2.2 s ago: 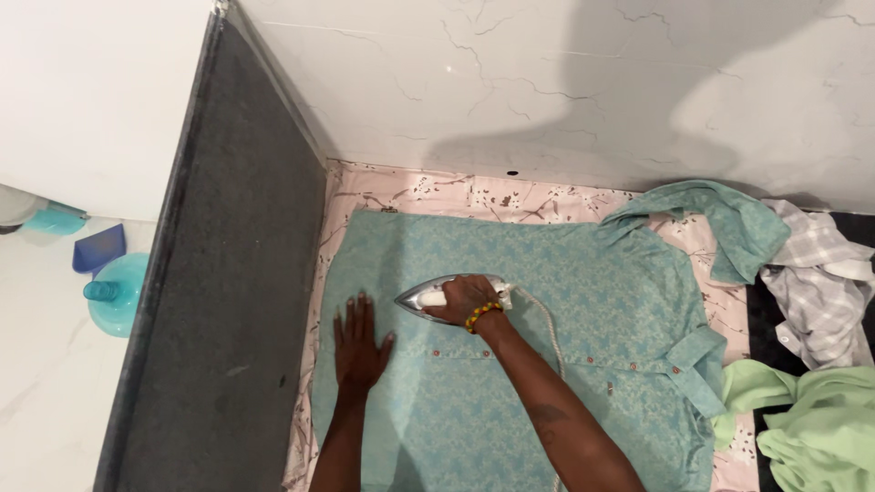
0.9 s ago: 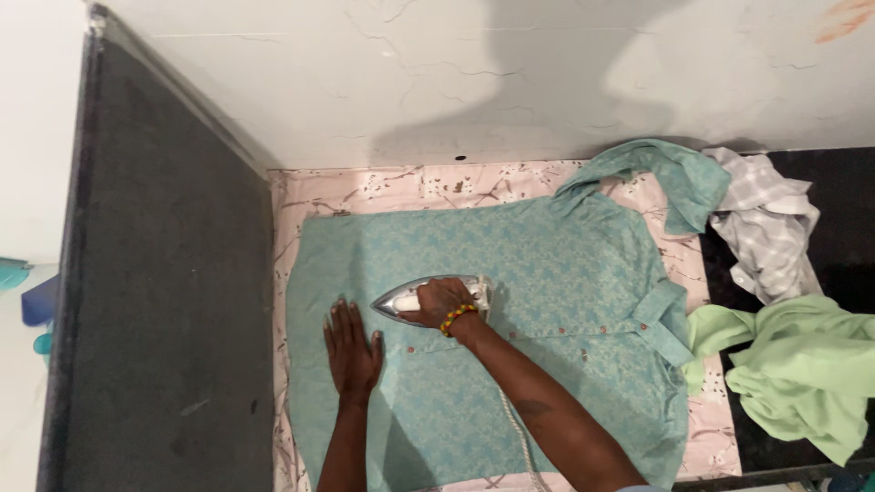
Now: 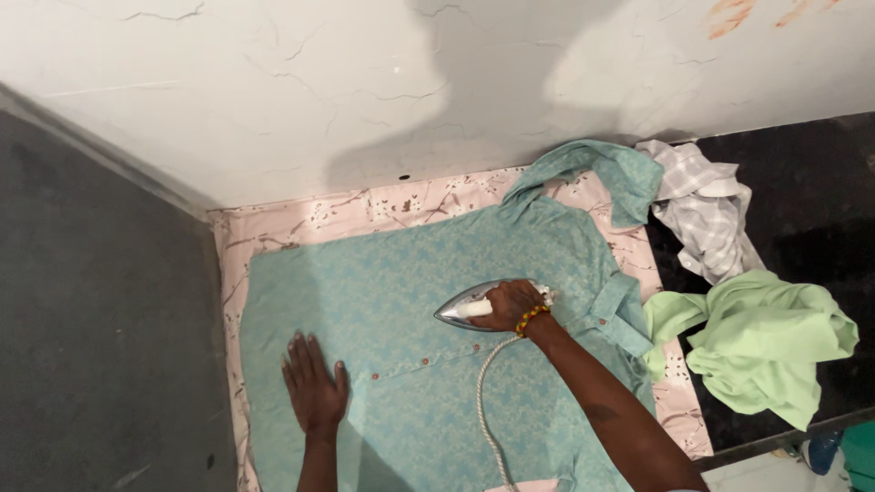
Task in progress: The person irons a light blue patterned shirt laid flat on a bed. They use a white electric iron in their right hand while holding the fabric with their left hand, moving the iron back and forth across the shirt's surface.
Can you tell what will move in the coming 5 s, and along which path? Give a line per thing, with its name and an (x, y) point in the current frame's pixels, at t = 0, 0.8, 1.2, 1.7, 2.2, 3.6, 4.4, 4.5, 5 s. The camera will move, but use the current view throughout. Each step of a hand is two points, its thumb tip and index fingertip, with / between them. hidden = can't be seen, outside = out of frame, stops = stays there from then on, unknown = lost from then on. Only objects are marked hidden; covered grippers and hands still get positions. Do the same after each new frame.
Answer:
white electric iron: (494, 306) (549, 300) (530, 305) (500, 308) (465, 315) (382, 337) (453, 275) (454, 273) (479, 264)
left hand: (338, 361)/(308, 335) (349, 358)/(319, 335) (460, 338)/(447, 304) (430, 353)/(412, 318) (372, 361)/(349, 331) (310, 366)/(286, 345) (406, 331)/(393, 298) stops
right hand: (472, 324)/(495, 309) (530, 320)/(545, 304) (510, 325)/(524, 309) (481, 329)/(497, 312) (444, 339)/(462, 318) (355, 359)/(388, 341) (434, 261)/(461, 275) (436, 256)/(461, 271) (467, 243)/(489, 257)

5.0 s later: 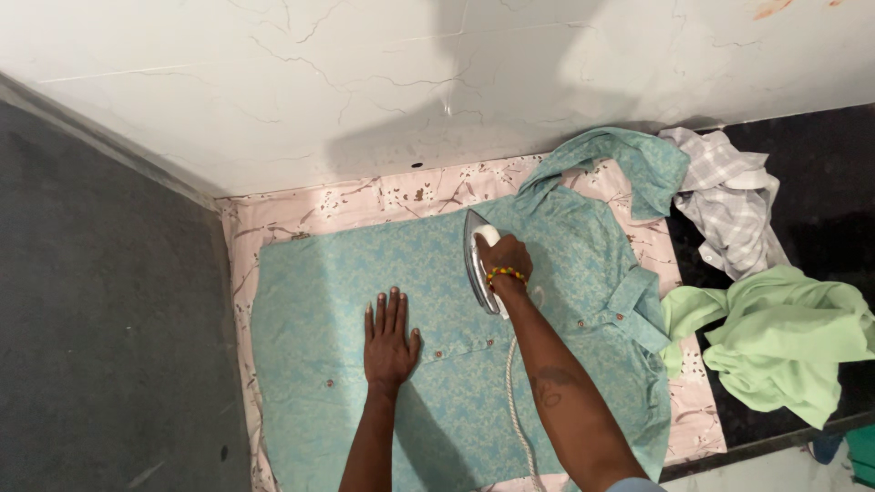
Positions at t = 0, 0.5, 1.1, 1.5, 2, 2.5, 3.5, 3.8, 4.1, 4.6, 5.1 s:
white electric iron: (487, 261) (512, 258) (524, 267) (542, 269) (559, 273) (571, 274) (591, 269) (593, 270) (595, 269) (595, 273) (585, 274)
left hand: (412, 328)/(400, 295) (414, 327)/(402, 294) (441, 314)/(430, 281) (475, 312)/(473, 279) stops
right hand: (475, 239)/(498, 254) (501, 234)/(524, 251) (514, 242)/(535, 260) (533, 248)/(553, 267) (552, 248)/(571, 270) (568, 245)/(586, 269) (599, 239)/(608, 263) (602, 240)/(610, 265) (609, 240)/(613, 264) (613, 245)/(619, 269) (588, 246)/(604, 269)

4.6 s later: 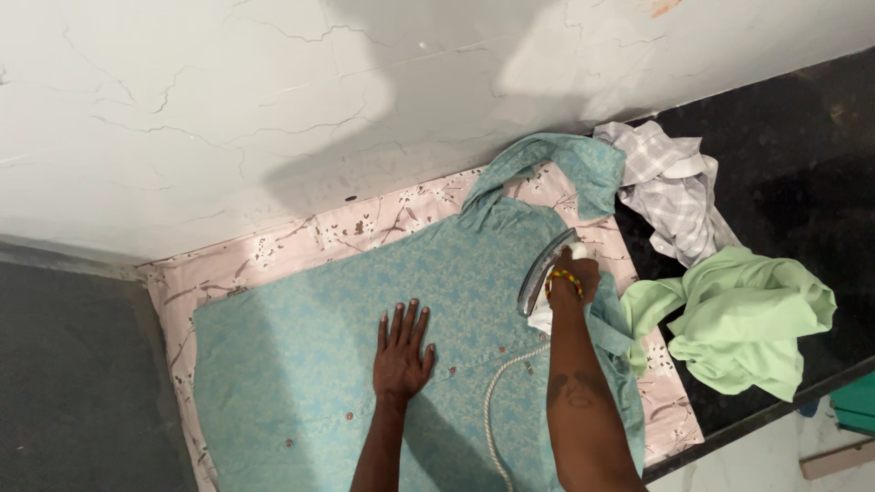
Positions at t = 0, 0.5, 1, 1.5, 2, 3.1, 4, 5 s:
white electric iron: (551, 277) (541, 281) (524, 285) (499, 279) (482, 272) (460, 289) (413, 305) (378, 319)
left hand: (431, 342)/(425, 307) (430, 344)/(424, 310) (428, 342)/(420, 309) (425, 345)/(418, 310) (425, 344)/(417, 310) (327, 359)/(298, 334) (350, 359)/(328, 328) (349, 363)/(325, 332)
right hand: (564, 247)/(574, 269) (539, 252)/(559, 272) (512, 264)/(538, 276) (484, 269)/(509, 271) (468, 256)/(494, 263) (445, 267)/(471, 279) (394, 287)/(423, 295) (355, 301)/(384, 306)

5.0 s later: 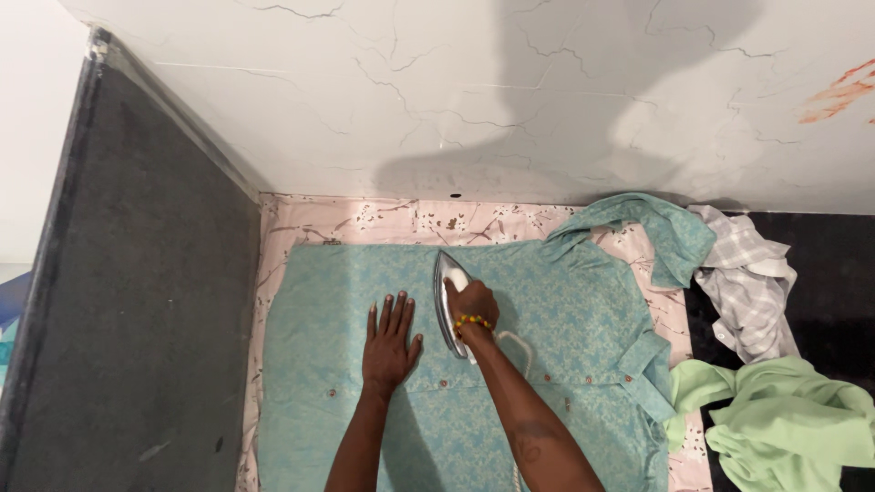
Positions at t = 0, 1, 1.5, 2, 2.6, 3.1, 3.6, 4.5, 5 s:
white electric iron: (457, 305) (427, 316) (415, 310) (407, 299) (393, 311) (387, 326) (373, 299) (386, 288) (403, 276)
left hand: (419, 335)/(409, 299) (403, 334)/(394, 302) (392, 331)/(381, 301) (387, 332)/(374, 302) (379, 335)/(356, 301) (368, 335)/(342, 302) (355, 336)/(331, 307) (352, 331)/(324, 306) (368, 333)/(355, 301)
right hand: (444, 281)/(464, 296) (412, 297)/(433, 312) (399, 293)/(417, 306) (388, 277)/(409, 293) (371, 289)/(393, 304) (365, 308)/(386, 319) (349, 281)/(372, 295) (357, 293)/(378, 285) (379, 282)/(400, 275)

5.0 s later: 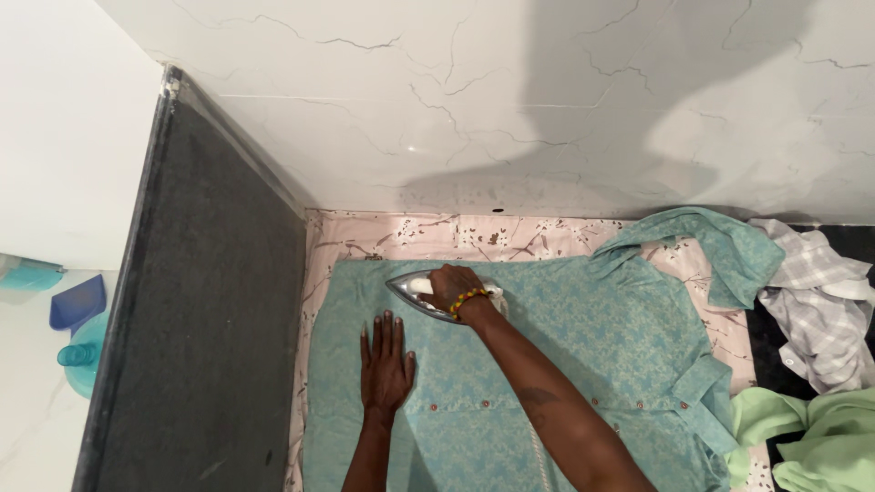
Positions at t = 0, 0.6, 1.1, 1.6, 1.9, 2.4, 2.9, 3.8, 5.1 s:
white electric iron: (444, 294) (387, 277) (426, 287) (523, 299) (565, 300) (508, 306) (420, 312) (489, 333) (527, 343)
left hand: (409, 350)/(396, 318) (405, 345)/(393, 314) (404, 345)/(394, 315) (404, 346)/(394, 315) (402, 346)/(380, 316) (391, 344)/(363, 319) (361, 346)/(329, 335) (380, 350)/(347, 331) (379, 359)/(352, 335)
right hand: (420, 299)/(441, 292) (356, 287)/(376, 280) (398, 294)/(422, 289) (501, 305)/(514, 298) (553, 309)/(557, 297) (491, 316)/(491, 304) (403, 327)/(411, 317) (481, 340)/(481, 336) (521, 356)/(521, 348)

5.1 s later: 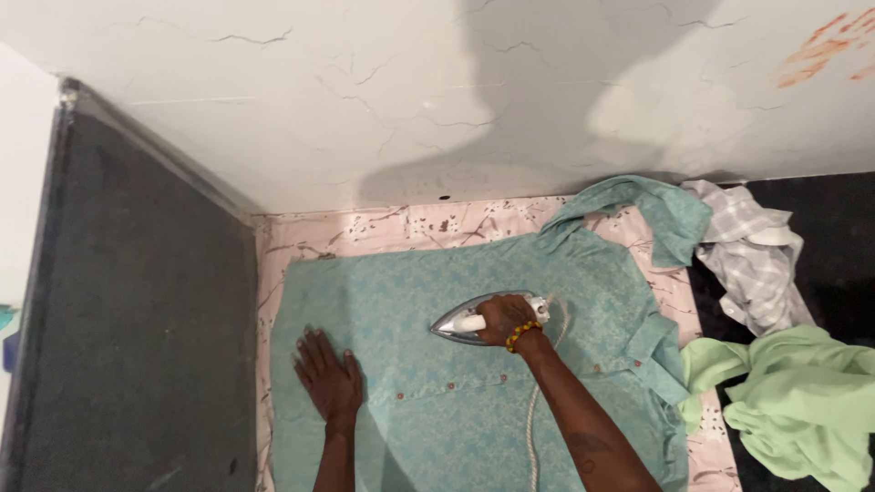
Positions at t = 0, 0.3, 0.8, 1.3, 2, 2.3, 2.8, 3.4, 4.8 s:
white electric iron: (489, 317) (448, 326) (401, 340) (371, 351) (476, 334) (523, 327) (566, 327) (584, 311) (600, 300)
left hand: (346, 351)/(317, 330) (343, 360)/(318, 336) (325, 377)/(301, 354) (317, 386)/(290, 363) (347, 376)/(319, 352) (349, 376)/(320, 351) (351, 377)/(323, 352) stops
right hand: (485, 330)/(485, 323) (441, 342)/(442, 333) (390, 356)/(396, 348) (356, 370)/(361, 358) (465, 347)/(475, 336) (513, 334)/(521, 325) (555, 331)/(563, 322) (578, 298)/(590, 297) (609, 258)/(621, 290)

